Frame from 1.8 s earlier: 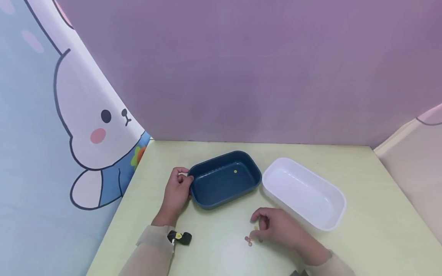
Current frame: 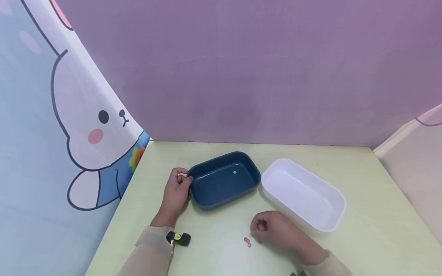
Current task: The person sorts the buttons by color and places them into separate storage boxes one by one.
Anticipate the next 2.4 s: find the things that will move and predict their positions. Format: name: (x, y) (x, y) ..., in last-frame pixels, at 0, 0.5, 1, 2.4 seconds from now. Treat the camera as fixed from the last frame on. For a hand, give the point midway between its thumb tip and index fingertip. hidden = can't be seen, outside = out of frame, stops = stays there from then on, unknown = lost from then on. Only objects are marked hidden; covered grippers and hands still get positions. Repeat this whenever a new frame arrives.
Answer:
small yellow button: hidden hidden (255, 226) (255, 212)
right hand: (252, 234) (252, 228) (253, 222) (252, 208)

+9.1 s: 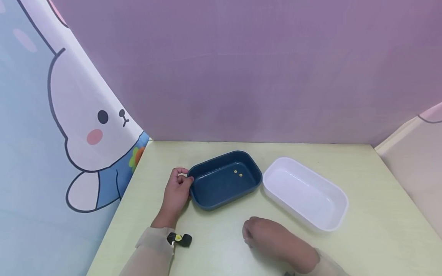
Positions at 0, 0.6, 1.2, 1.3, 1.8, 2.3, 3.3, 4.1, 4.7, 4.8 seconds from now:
small red button: hidden hidden (257, 216) (258, 212) (268, 193) (277, 180) (274, 184) stops
right hand: (249, 240) (248, 236) (255, 214) (257, 210) (270, 194) (279, 180) (281, 176) (281, 175) (275, 191) (273, 195)

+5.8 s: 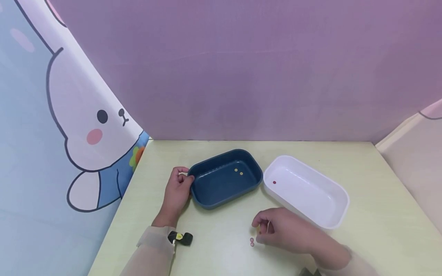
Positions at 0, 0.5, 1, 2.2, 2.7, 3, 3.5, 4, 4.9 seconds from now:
right hand: (255, 233) (257, 233) (256, 233) (257, 226) (258, 228) (258, 227) (259, 227) (260, 227) (259, 223)

